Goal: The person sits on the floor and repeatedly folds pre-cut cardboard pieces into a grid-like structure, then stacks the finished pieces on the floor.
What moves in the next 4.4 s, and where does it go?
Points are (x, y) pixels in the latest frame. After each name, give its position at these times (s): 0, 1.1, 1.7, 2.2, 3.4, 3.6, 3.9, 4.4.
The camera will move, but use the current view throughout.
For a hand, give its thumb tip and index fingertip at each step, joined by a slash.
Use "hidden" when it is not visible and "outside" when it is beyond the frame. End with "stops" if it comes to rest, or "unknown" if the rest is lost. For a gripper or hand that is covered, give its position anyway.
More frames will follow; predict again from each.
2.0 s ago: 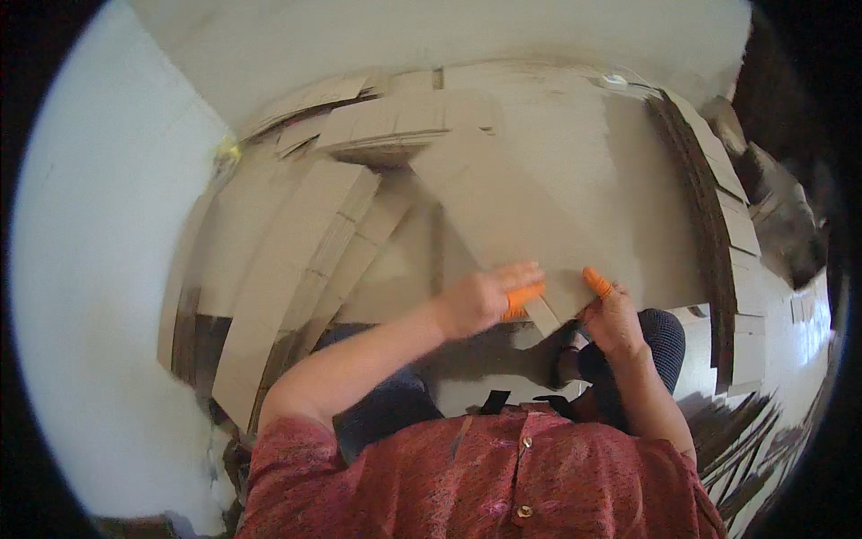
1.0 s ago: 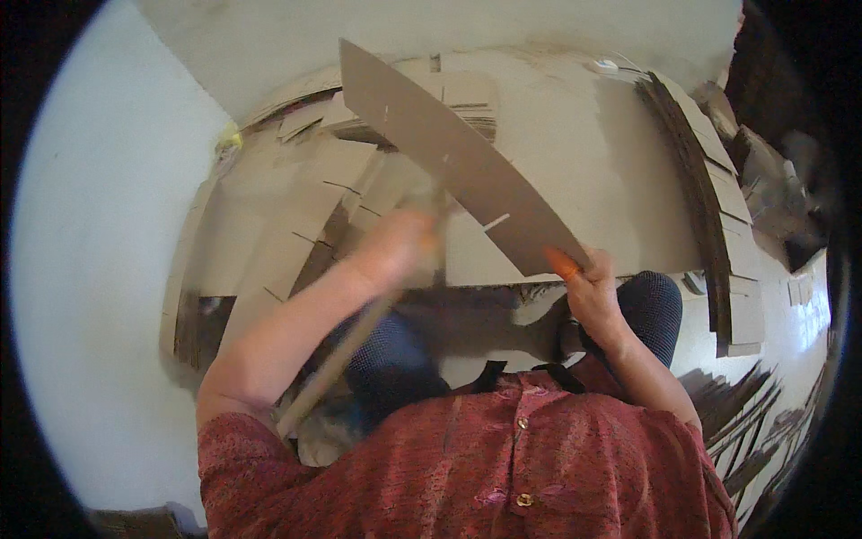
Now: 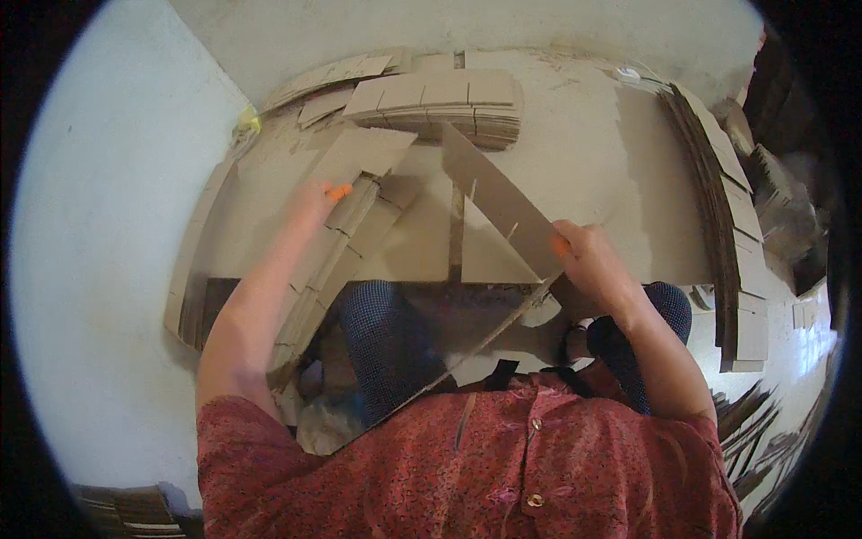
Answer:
short slotted cardboard strip: (515, 213) (518, 226) (540, 213) (599, 183) (615, 152) (654, 197) stops
long slotted cardboard strip: (478, 344) (488, 364) (518, 346) (567, 298) (580, 262) stops
long slotted cardboard strip: (310, 222) (459, 319) (494, 311) (538, 272) (563, 231) (561, 237) (561, 237) (550, 227)
long slotted cardboard strip: hidden (311, 227) (416, 302) (508, 238) (549, 206) (552, 212) (552, 212) (521, 218)
short slotted cardboard strip: hidden hidden (439, 90) (439, 90) (413, 95) (447, 89) (623, 126) (642, 167)
left hand: (343, 193)/(325, 200) (334, 187)/(324, 193) (470, 216)/(451, 224) (479, 143)/(456, 107) (446, 90)/(446, 93) (483, 98)/(487, 91) (545, 209)/(540, 185) (483, 227)/(486, 212)
right hand: (559, 245)/(556, 236) (571, 262)/(554, 221) (604, 264)/(585, 220) (638, 210)/(623, 182) (645, 201)/(646, 181) (635, 182)/(626, 170) (689, 239)/(689, 203) (700, 258)/(696, 245)

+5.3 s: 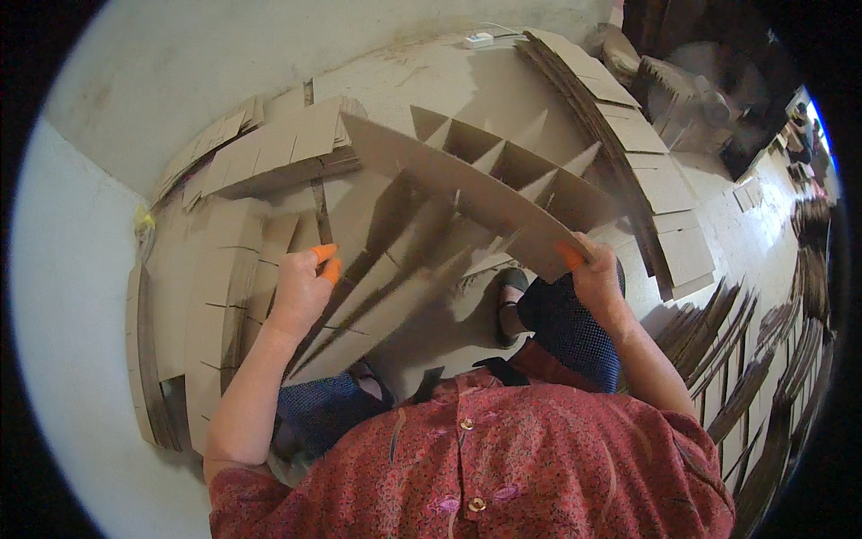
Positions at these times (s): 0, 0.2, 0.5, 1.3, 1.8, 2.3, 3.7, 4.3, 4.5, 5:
short slotted cardboard strip: (509, 162) (509, 162) (509, 162) (520, 168) (512, 165) (486, 127) (478, 129) (478, 129) (483, 129) (497, 100)
long slotted cardboard strip: (444, 276) (438, 279) (441, 291) (468, 293) (472, 291) (470, 244) (448, 269) (448, 269) (466, 249) (475, 199)
long slotted cardboard strip: (411, 243) (407, 243) (402, 250) (427, 238) (409, 255) (405, 220) (386, 256) (386, 256) (407, 231) (417, 178)
long slotted cardboard strip: (357, 236) (353, 239) (358, 235) (379, 224) (361, 238) (358, 212) (337, 248) (346, 241) (348, 227) (360, 170)
short slotted cardboard strip: (471, 189) (462, 185) (456, 184) (475, 203) (465, 214) (457, 170) (452, 168) (452, 168) (457, 172) (472, 138)
short slotted cardboard strip: (276, 148) (276, 148) (276, 148) (276, 148) (276, 148) (273, 149) (418, 204) (417, 218) (428, 234) (439, 183)
left hand: (336, 261)/(334, 248) (329, 260)/(328, 246) (341, 242)/(334, 216) (403, 198)/(378, 179) (383, 210)/(364, 212) (317, 154)/(305, 140) (314, 182)/(310, 176) (341, 234)/(330, 224) (352, 231)/(342, 222) (297, 162)/(296, 152)
right hand: (563, 250)/(557, 238) (556, 245)/(551, 234) (542, 249)/(538, 238) (555, 261)/(564, 225) (553, 259)/(529, 221) (536, 195)/(517, 165) (529, 255)/(526, 250) (530, 259)/(498, 215) (527, 262)/(490, 225) (515, 209)/(496, 177)

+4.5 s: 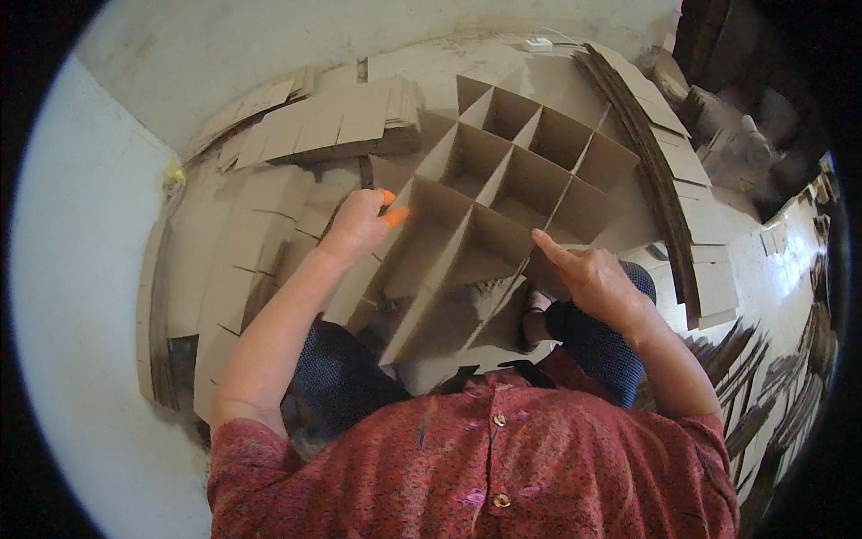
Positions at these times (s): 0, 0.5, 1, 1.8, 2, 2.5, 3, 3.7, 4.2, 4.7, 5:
short slotted cardboard strip: (552, 135) (565, 109) (561, 112) (561, 112) (561, 112) (565, 112) hidden hidden hidden hidden hidden
long slotted cardboard strip: (532, 249) (536, 201) (538, 203) (540, 205) (540, 205) (552, 214) (572, 212) (670, 148) (677, 150) stops
long slotted cardboard strip: (465, 222) (477, 171) (474, 176) (469, 184) (469, 184) (491, 183) hidden hidden hidden hidden hidden
long slotted cardboard strip: (397, 209) (416, 154) (415, 158) (413, 164) (413, 164) (435, 163) hidden hidden hidden hidden hidden
short slotted cardboard strip: (523, 172) (536, 142) (534, 145) (531, 150) (531, 150) (539, 146) hidden hidden hidden hidden hidden
short slotted cardboard strip: (482, 229) (498, 180) (498, 183) (499, 188) (499, 188) (510, 194) hidden hidden hidden hidden hidden
short slotted cardboard strip: (323, 121) (327, 122) (428, 162) (433, 233) (418, 242) (452, 257) hidden hidden hidden hidden hidden
short slotted cardboard strip: hidden hidden hidden (335, 117) (335, 117) (335, 117) (335, 117) (335, 117) (332, 116) (396, 183) (436, 214)
left hand: (403, 214)/(392, 203) (350, 136)/(350, 127) (435, 221)/(438, 178) (360, 195)/(356, 189) (328, 192)/(335, 190) (379, 222)/(383, 214) (484, 299)/(490, 283) (399, 209)/(390, 186) (382, 132)/(375, 114) (442, 257)/(456, 233) (288, 246)/(253, 231)
right hand: (573, 271)/(545, 230) (567, 218)/(554, 184) (549, 184)/(534, 177) (529, 293)/(526, 283) (536, 279)/(541, 231) (570, 225)/(592, 187) (579, 245)/(577, 200) (683, 228)/(687, 189) (549, 284)/(548, 259) (505, 235)/(490, 228) (509, 266)/(505, 260)

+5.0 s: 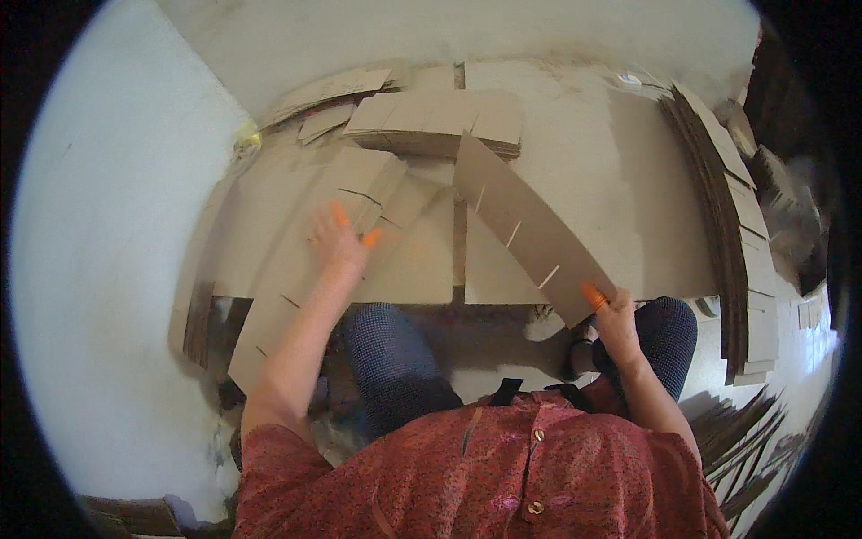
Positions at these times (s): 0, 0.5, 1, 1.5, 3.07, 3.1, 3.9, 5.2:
short slotted cardboard strip: (528, 229) (499, 203) (527, 216) (526, 252) (527, 217) (527, 224) (550, 255) (559, 256)
long slotted cardboard strip: (307, 256) (334, 308) (505, 351) (506, 350) (499, 401) (503, 402) (523, 389) (532, 381)
long slotted cardboard strip: hidden hidden (325, 259) (325, 259) (420, 303) (422, 303) (505, 346) (509, 334)
long slotted cardboard strip: hidden hidden hidden hidden hidden hidden (359, 268) (446, 307)
left hand: (369, 231)/(336, 209) (378, 228)/(369, 230) (527, 301)/(524, 287) (530, 314)/(527, 308) (496, 285)/(498, 279) (498, 285)/(500, 278) (531, 262)/(525, 268) (509, 228)/(497, 231)
right hand: (584, 292)/(581, 286) (578, 295)/(572, 284) (605, 301)/(596, 289) (590, 312)/(590, 305) (604, 292)/(594, 266) (607, 294)/(596, 268) (605, 300)/(595, 286) (613, 298)/(599, 273)

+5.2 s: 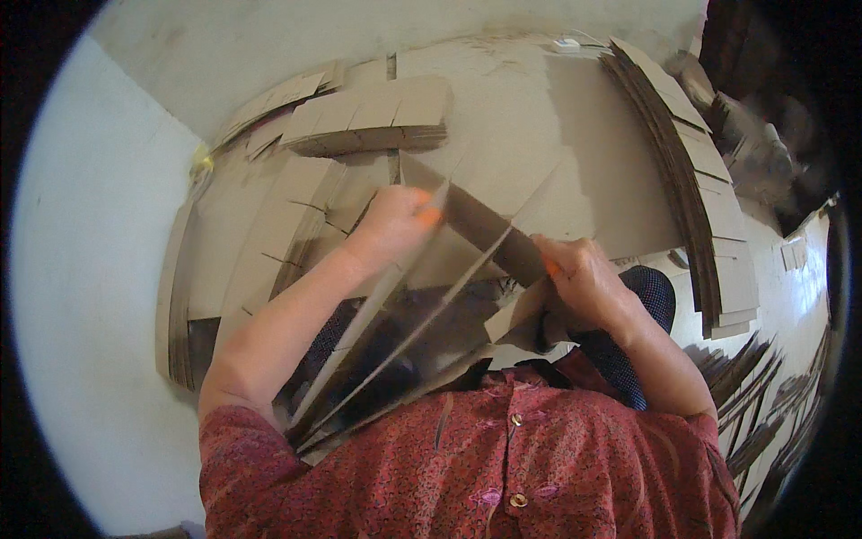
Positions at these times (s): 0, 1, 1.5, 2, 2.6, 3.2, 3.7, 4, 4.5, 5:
short slotted cardboard strip: (485, 229) (609, 163) (609, 163) (609, 163) (609, 163) (609, 163) (608, 167) (605, 167) (586, 147) (595, 124)
long slotted cardboard strip: (465, 361) (527, 242) (527, 242) (530, 240) (512, 262) (523, 264) (538, 286) (546, 283) (548, 254) (557, 232)
long slotted cardboard strip: (431, 317) (505, 219) (505, 219) (497, 217) (490, 221) (503, 233) (515, 228) (510, 230) (494, 213) (503, 181)
long slotted cardboard strip: (377, 296) (479, 211) (450, 215) (430, 211) (423, 211) (442, 194) (450, 202) (434, 205) (427, 199) (444, 173)
short slotted cardboard strip: (366, 108) (375, 105) (585, 106) (567, 143) (561, 176) (549, 176) (554, 193) (551, 197) (539, 194) (556, 158)
left hand: (434, 209)/(425, 214) (421, 117)/(430, 100) (448, 226)/(439, 222) (409, 239)/(410, 228) (401, 231)/(396, 219) (524, 209)/(510, 195) (497, 173)/(477, 150) (458, 177)/(438, 179) (412, 137)/(391, 114) (391, 120)/(390, 111)
right hand: (555, 264)/(535, 240) (577, 132)/(574, 125) (680, 206)/(673, 189) (661, 223)/(657, 206) (646, 238)/(643, 227) (628, 258)/(627, 248) (631, 268)/(641, 235) (635, 271)/(629, 227) (619, 237)/(602, 202) (624, 195)/(618, 164)

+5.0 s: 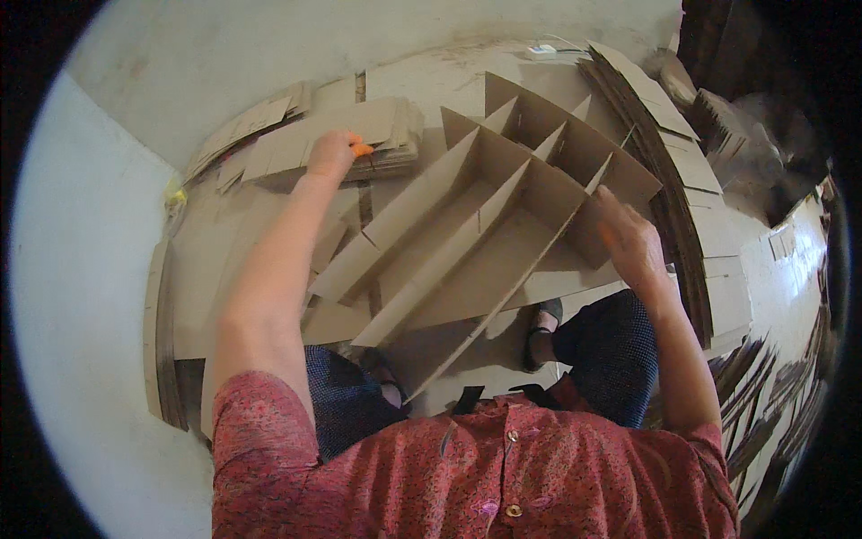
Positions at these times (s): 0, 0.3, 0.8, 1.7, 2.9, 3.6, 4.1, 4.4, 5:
short slotted cardboard strip: (576, 141) (575, 148) (575, 148) (575, 148) (575, 148) (575, 148) (575, 154) (573, 153) (557, 143)
long slotted cardboard strip: (539, 259) (519, 290) (519, 290) (519, 290) (519, 290) (519, 290) (540, 285) (537, 290) (539, 282)
long slotted cardboard strip: (478, 222) (447, 266) (447, 266) (447, 266) (466, 276) (466, 266) (466, 275) (460, 274) (472, 250)
long slotted cardboard strip: (418, 202) (393, 224) (393, 224) (393, 224) (393, 224) (399, 227) (408, 235) (406, 237) (417, 229)
short slotted cardboard strip: (536, 182) (539, 188) (539, 188) (539, 188) (539, 188) (539, 188) (545, 197) (540, 201) (534, 188)
short slotted cardboard strip: (323, 139) (342, 142) (484, 187) (485, 215) (504, 253) (514, 255) (496, 245) (486, 248) (492, 252)
left hand: (360, 148)/(359, 138) (387, 153)/(393, 132) (382, 139)/(374, 122) (382, 175)/(372, 167) (466, 289)/(469, 248) (412, 245)/(389, 213) (411, 233)/(418, 201) (406, 241)/(414, 203) (404, 226)/(400, 205)
right hand: (609, 221)/(603, 188) (576, 199)/(569, 178) (608, 263)/(599, 248) (585, 285)/(580, 277) (590, 313)/(602, 262) (582, 313)/(574, 267) (587, 314)/(569, 264) (581, 316)/(560, 264) (583, 289)/(554, 248)

